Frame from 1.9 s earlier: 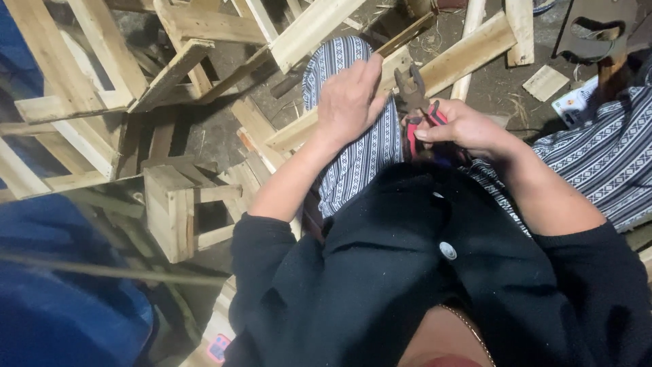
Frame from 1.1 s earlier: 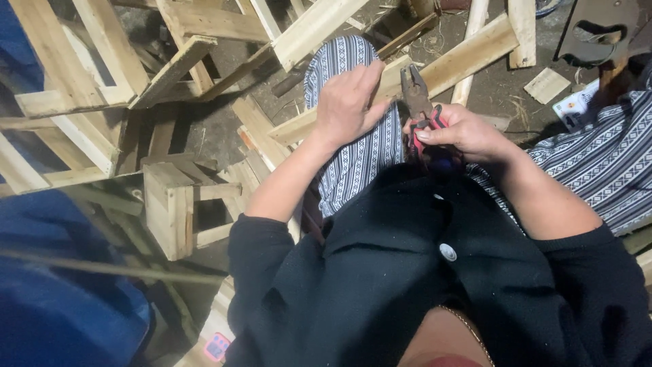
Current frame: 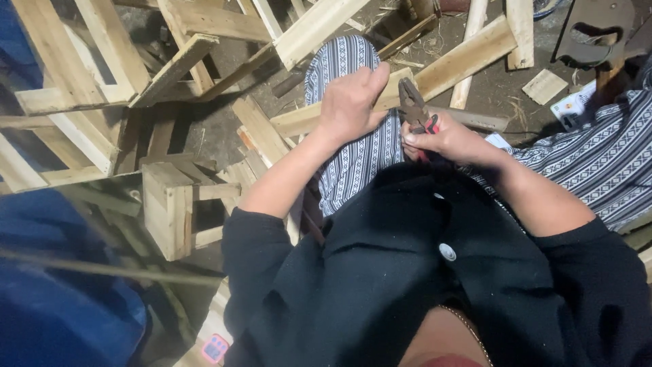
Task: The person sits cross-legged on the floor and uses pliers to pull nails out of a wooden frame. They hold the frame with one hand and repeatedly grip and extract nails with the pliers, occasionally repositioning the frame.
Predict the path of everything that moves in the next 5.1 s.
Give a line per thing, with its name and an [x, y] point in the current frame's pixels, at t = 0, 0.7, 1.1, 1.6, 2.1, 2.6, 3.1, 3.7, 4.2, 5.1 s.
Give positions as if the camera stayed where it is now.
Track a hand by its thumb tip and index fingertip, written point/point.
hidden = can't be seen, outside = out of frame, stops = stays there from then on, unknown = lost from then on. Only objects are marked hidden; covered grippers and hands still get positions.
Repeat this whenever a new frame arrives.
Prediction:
red and black handled pliers: [420, 122] [417, 119] [416, 119] [427, 113] [462, 97] [440, 111] [435, 107] [436, 107] [439, 105] [452, 92]
short pale wooden slat with nails: [342, 105] [340, 103] [340, 102] [322, 89] [312, 65] [330, 77] [334, 78] [339, 73] [325, 60] [319, 60]
left hand: [376, 92]/[381, 71] [369, 101]/[373, 83] [369, 103]/[375, 82] [372, 72]/[370, 68] [361, 72]/[372, 60] [377, 54]/[378, 43] [388, 57]/[391, 41] [393, 56]/[397, 34] [384, 53]/[393, 34] [376, 50]/[376, 11]
right hand: [406, 140]/[409, 139] [404, 140]/[404, 141] [403, 139]/[405, 144] [419, 130]/[422, 133] [448, 114]/[452, 110] [440, 135]/[425, 127] [430, 130]/[418, 129] [425, 133]/[417, 131] [426, 122]/[431, 126] [444, 114]/[442, 110]

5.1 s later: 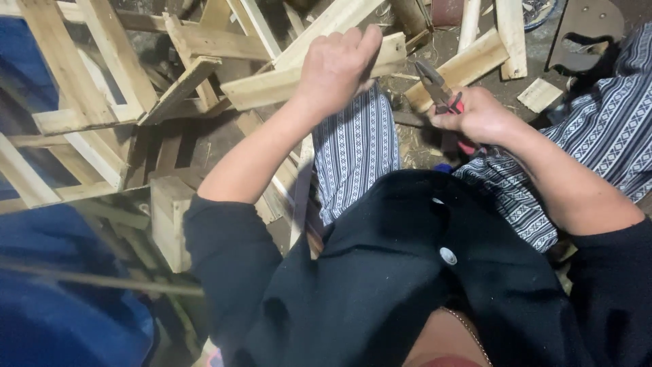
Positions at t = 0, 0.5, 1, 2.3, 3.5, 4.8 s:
red and black handled pliers: [446, 102] [444, 99] [435, 107] [429, 112] [431, 117] [428, 118]
short pale wooden slat with nails: [316, 75] [323, 82] [325, 85] [334, 88] [290, 67] [368, 137]
left hand: [371, 65]/[368, 29] [373, 76]/[370, 36] [375, 79]/[371, 40] [386, 69]/[386, 47] [354, 84]/[352, 61] [398, 115]/[429, 64]
right hand: [439, 123]/[437, 120] [432, 119]/[430, 113] [433, 132]/[436, 121] [421, 134]/[411, 126] [414, 130]/[425, 131] [426, 148]/[415, 142]

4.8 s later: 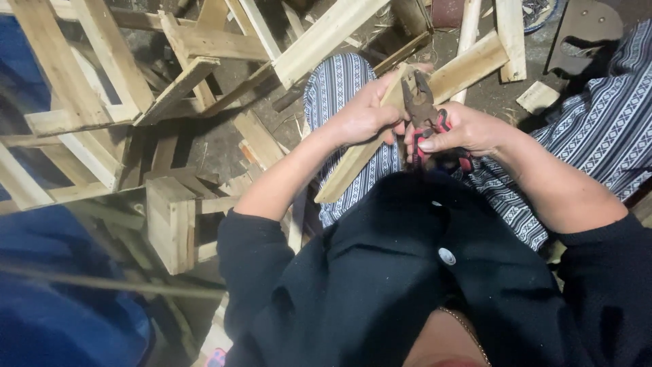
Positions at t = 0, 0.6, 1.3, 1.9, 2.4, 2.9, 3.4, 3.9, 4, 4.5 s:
red and black handled pliers: [426, 119] [425, 125] [433, 111] [433, 115] [426, 122] [423, 125] [417, 142] [431, 121] [433, 119] [457, 89]
short pale wooden slat with nails: [367, 138] [365, 139] [337, 144] [346, 130] [343, 133] [344, 134] [344, 137] [340, 137] [333, 128] [339, 108]
left hand: [397, 116]/[428, 65] [404, 114]/[429, 80] [379, 126]/[389, 113] [382, 104]/[409, 51] [377, 112]/[410, 74] [373, 111]/[406, 69] [380, 114]/[418, 86] [381, 119]/[401, 96] [370, 108]/[379, 88] [379, 78]/[361, 62]
right hand: [424, 149]/[413, 143] [413, 153]/[416, 148] [436, 116]/[447, 116] [427, 132]/[416, 121] [412, 143]/[420, 140] [403, 145]/[404, 139] [403, 168]/[404, 157] [431, 129]/[443, 125] [431, 119]/[440, 120] [438, 96]/[436, 94]

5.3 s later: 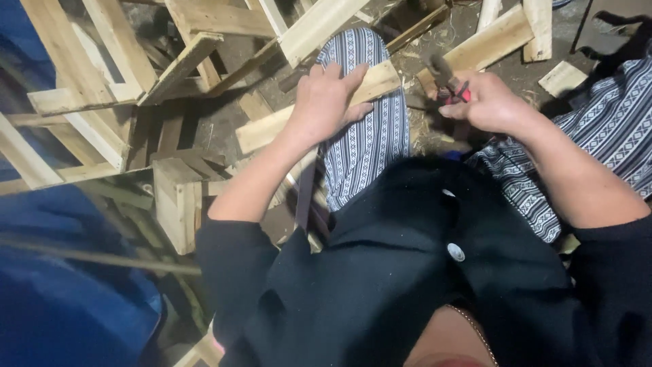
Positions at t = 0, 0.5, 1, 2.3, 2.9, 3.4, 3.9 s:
red and black handled pliers: [453, 92] [445, 87] [444, 85] [483, 60] [493, 46] [502, 34] [496, 33]
short pale wooden slat with nails: [320, 108] [312, 104] [310, 104] hidden hidden [281, 85] [309, 23]
left hand: [368, 106]/[361, 63] [367, 116]/[367, 69] [363, 117]/[367, 70] [275, 93]/[265, 69] unknown
right hand: [451, 113]/[451, 102] [452, 97]/[443, 70] [447, 90]/[446, 72] [480, 46]/[473, 46] unknown

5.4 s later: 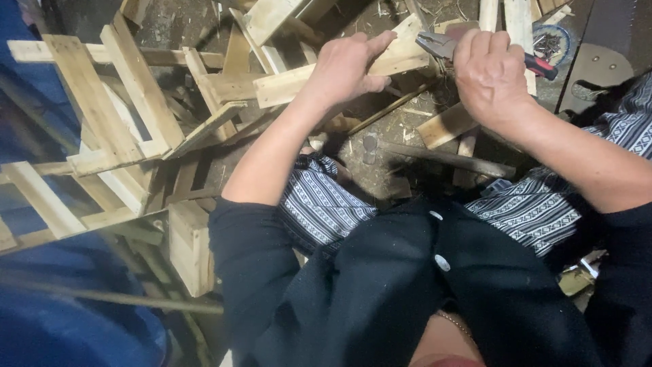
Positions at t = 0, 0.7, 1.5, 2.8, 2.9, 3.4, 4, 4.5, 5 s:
red and black handled pliers: [477, 53] [461, 58] [472, 81] [436, 90] [437, 88] [435, 90] [433, 87] [443, 108] [474, 85]
short pale wooden slat with nails: [342, 71] [348, 71] [356, 76] [358, 76] [359, 76] [355, 77] [355, 76] [356, 76] [355, 63]
left hand: [382, 82]/[388, 31] [382, 81]/[391, 32] [401, 81]/[396, 28] [401, 82]/[397, 31] [397, 82]/[398, 31] [386, 85]/[398, 31] [387, 88]/[399, 30] [396, 87]/[397, 30] [404, 80]/[397, 21]
right hand: [474, 54]/[482, 32] [464, 71]/[464, 54] [461, 94]/[449, 82] [430, 95]/[419, 91] [431, 87]/[417, 90] [421, 94]/[420, 94] [416, 98]/[420, 98] [428, 120]/[421, 117] [468, 91]/[461, 77]

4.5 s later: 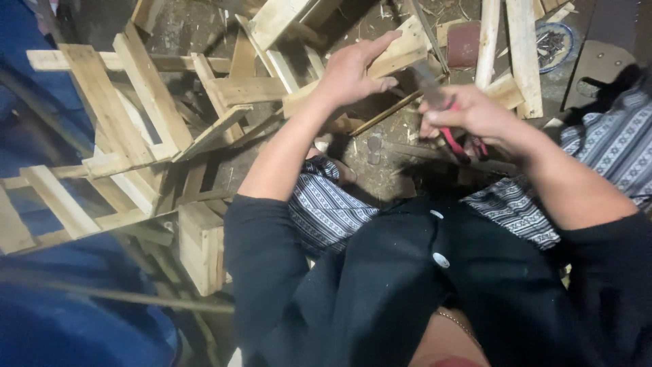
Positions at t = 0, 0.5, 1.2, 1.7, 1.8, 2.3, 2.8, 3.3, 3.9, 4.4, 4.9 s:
red and black handled pliers: [443, 106] [473, 83] [495, 60] [488, 59] [480, 64] [447, 84] [443, 71] [491, 47] [455, 40] [446, 51] [444, 54]
short pale wooden slat with nails: [357, 75] [356, 63] [359, 60] [359, 60] [359, 60] [359, 60] [359, 60] [353, 52] [344, 56] [331, 52] [329, 46]
left hand: [396, 86]/[397, 30] [404, 79]/[397, 21] [514, 276]/[528, 280] [427, 198]/[441, 161] [440, 80]/[443, 57] [443, 57]/[467, 49] [420, 47]/[463, 30] [384, 59]/[377, 17] [387, 68]/[380, 10] [361, 63]/[361, 41] [362, 65]/[361, 40]
right hand: [428, 118]/[422, 115] [467, 89]/[461, 75] [488, 69]/[497, 59] [484, 79]/[489, 48] [479, 86]/[479, 57] [462, 103]/[463, 85] [458, 120]/[451, 99] [498, 88]/[483, 34] [468, 99]/[467, 77] [465, 102]/[462, 85] [466, 102]/[462, 74]

